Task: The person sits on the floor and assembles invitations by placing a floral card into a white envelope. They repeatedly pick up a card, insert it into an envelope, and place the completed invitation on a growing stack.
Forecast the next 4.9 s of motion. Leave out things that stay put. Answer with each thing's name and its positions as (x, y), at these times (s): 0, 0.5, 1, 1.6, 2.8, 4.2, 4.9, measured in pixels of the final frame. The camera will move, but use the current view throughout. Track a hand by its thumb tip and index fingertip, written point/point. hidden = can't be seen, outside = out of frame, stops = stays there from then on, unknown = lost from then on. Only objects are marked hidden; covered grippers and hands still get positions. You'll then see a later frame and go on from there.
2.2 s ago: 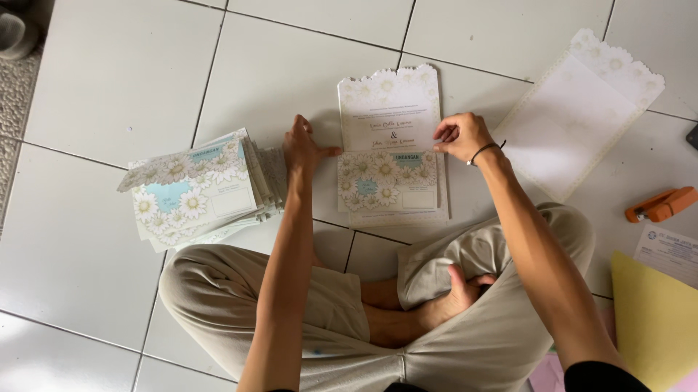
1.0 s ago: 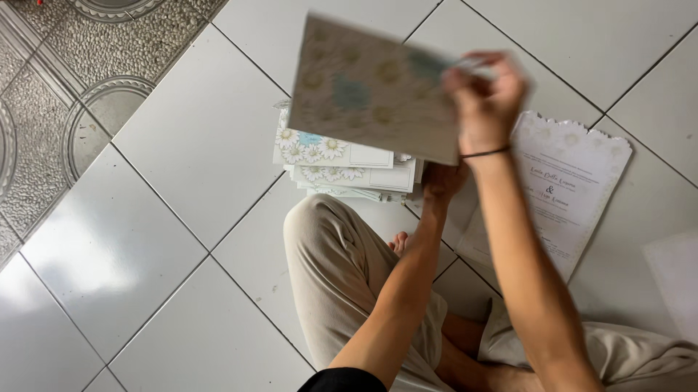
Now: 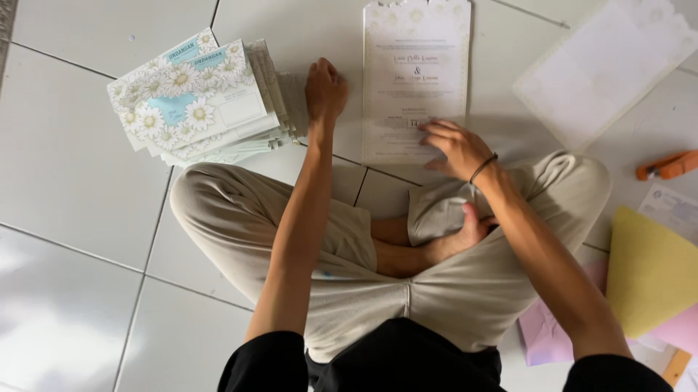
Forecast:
floral folding invitation card: (416, 83) (420, 100) (419, 97) (419, 96) (418, 59) (417, 55) (419, 106)
left hand: (341, 81)/(336, 76) (388, 140)/(389, 130) (387, 121)/(379, 100) (390, 133)/(389, 111) (419, 107)/(367, 68) (371, 68)/(352, 80) (400, 83)/(417, 59)
right hand: (429, 174)/(424, 153) (436, 136)/(435, 136) (441, 120)/(442, 111) (442, 126)/(454, 117) (422, 110)/(473, 79) (435, 104)/(424, 98) (429, 155)/(418, 141)

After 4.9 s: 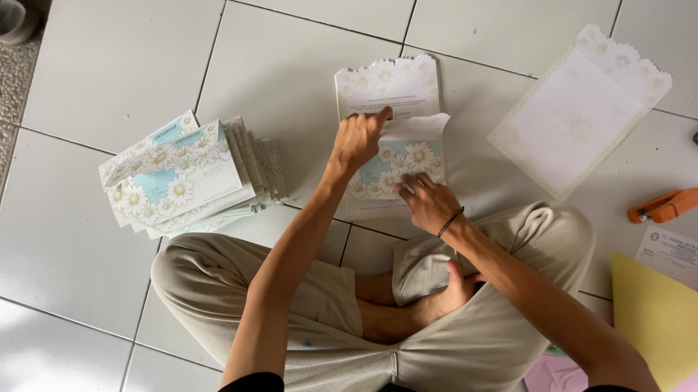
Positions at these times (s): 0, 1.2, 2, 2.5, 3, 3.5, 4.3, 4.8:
floral folding invitation card: (397, 163) (392, 172) (393, 174) (393, 172) (357, 88) (196, 178) (188, 176) (188, 176)
floral folding invitation card: (389, 96) (389, 96) (389, 96) (389, 96) (389, 96) (389, 96) (389, 96) (379, 153)
left hand: (377, 143)/(391, 121) (405, 148)/(380, 146) (352, 153)/(326, 135) (353, 149)/(326, 135) (315, 135)/(317, 143) (342, 143)/(320, 134) (325, 132)/(324, 145) (332, 151)/(336, 142)
right hand: (412, 208)/(401, 195) (400, 147)/(424, 140) (436, 148)/(438, 135) (426, 152)/(436, 136) (416, 68)/(428, 65) (209, 147)/(207, 120) (414, 224)/(404, 204) (406, 198)/(403, 196)

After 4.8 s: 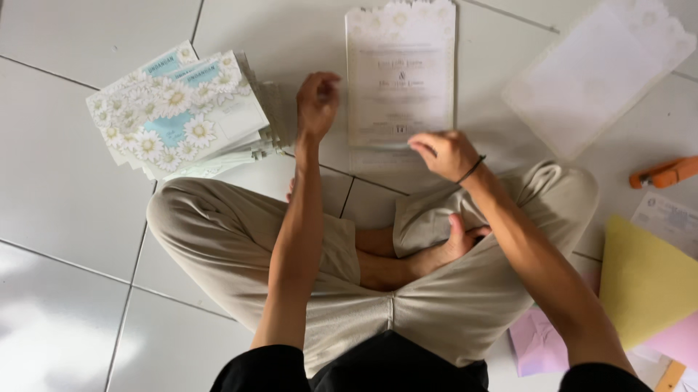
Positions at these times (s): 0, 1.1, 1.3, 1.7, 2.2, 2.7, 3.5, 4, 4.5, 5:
floral folding invitation card: (400, 87) (406, 71) (407, 68) (404, 61) (406, 58) (404, 61) (405, 62) (402, 99) (403, 111) (403, 118)
left hand: (340, 98)/(346, 87) (377, 103)/(359, 96) (384, 104)/(355, 88) (386, 102)/(347, 83) (400, 104)/(342, 67) (357, 108)/(319, 80) (370, 74)/(345, 73) (380, 89)/(383, 55) (383, 130)/(401, 94) (400, 95)/(393, 101)
right hand: (413, 153)/(411, 150) (438, 103)/(457, 85) (438, 99)/(458, 83) (432, 103)/(460, 76) (414, 109)/(461, 70) (451, 112)/(458, 76) (419, 113)/(409, 107) (417, 151)/(406, 145) (406, 151)/(400, 143) (404, 98)/(430, 80)

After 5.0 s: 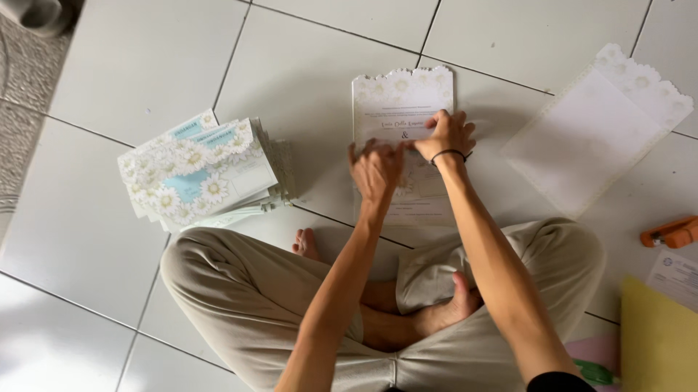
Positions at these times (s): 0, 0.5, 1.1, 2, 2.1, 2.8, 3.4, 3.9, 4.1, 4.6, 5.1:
floral folding invitation card: (406, 172) (411, 173) (404, 172) (328, 73) (253, 109) (204, 169) stops
floral folding invitation card: (400, 118) (400, 118) (400, 118) (400, 118) (400, 118) (400, 118) (413, 236) (438, 278) (435, 278) (433, 244) (444, 223)
left hand: (403, 151)/(396, 155) (398, 153)/(349, 129) (353, 154)/(321, 131) (322, 139)/(325, 150) (326, 138)/(325, 145) (330, 140)/(328, 146) (384, 210)/(381, 190) (388, 199)/(382, 192) (388, 186)/(380, 171) (377, 170)/(363, 158) (395, 168)/(364, 161)
right hand: (407, 151)/(431, 135) (429, 143)/(430, 134) (450, 144)/(448, 133) (391, 77)/(403, 73) (317, 89)/(323, 82) (407, 200)/(408, 176) (421, 206)/(416, 203) (423, 200)/(421, 194) (427, 192)/(425, 186) (430, 181)/(429, 176) (423, 185)/(420, 180)

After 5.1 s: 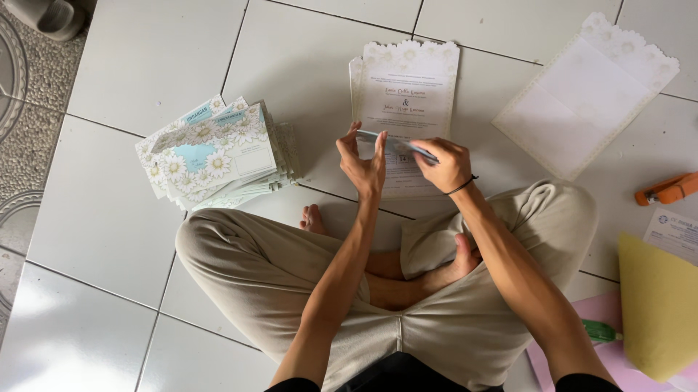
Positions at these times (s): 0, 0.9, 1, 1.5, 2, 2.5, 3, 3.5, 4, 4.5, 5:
floral folding invitation card: (404, 124) (399, 108) (399, 109) (406, 103) (416, 91) (415, 85) (410, 94) (407, 100) (400, 103) (398, 143) (412, 133)
left hand: (388, 138)/(359, 134) (371, 143)/(361, 142) (368, 139)/(357, 141) (386, 139)/(358, 129) (405, 145)/(357, 119) (415, 144)/(351, 106) (389, 146)/(335, 97) (367, 145)/(326, 105) (372, 142)/(340, 119) (380, 128)/(366, 105) (387, 132)/(408, 112)
right hand: (417, 154)/(413, 149) (431, 159)/(442, 140) (430, 152)/(445, 141) (426, 147)/(451, 134) (422, 150)/(461, 117) (412, 147)/(463, 113) (432, 149)/(462, 114) (455, 146)/(461, 126) (418, 139)/(413, 126) (418, 186)/(412, 179) (420, 177)/(413, 168)

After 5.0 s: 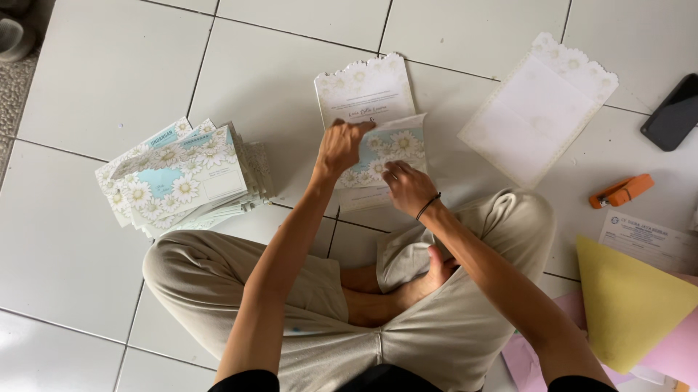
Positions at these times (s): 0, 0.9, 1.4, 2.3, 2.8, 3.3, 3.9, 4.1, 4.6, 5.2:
floral folding invitation card: (382, 152) (376, 158) (386, 159) (378, 158) (367, 132) (166, 165) (172, 169) stops
floral folding invitation card: (365, 98) (365, 98) (365, 98) (365, 98) (365, 98) (365, 98) (365, 98) (365, 98) (390, 134) (390, 134)
left hand: (359, 149)/(378, 130) (388, 176)/(383, 139) (376, 140)/(336, 125) (344, 139)/(313, 125) (303, 127)/(308, 134) (317, 145)/(321, 142) (316, 124)/(315, 134) (320, 125)/(317, 136) (378, 201)/(370, 181) (356, 173)/(352, 163)
right hand: (393, 191)/(386, 183) (386, 130)/(415, 125) (396, 130)/(416, 127) (417, 133)/(422, 116) (409, 104)/(417, 97) (207, 131)/(212, 121) (381, 208)/(379, 189) (391, 209)/(378, 182) (391, 206)/(378, 180) (425, 158)/(420, 148)

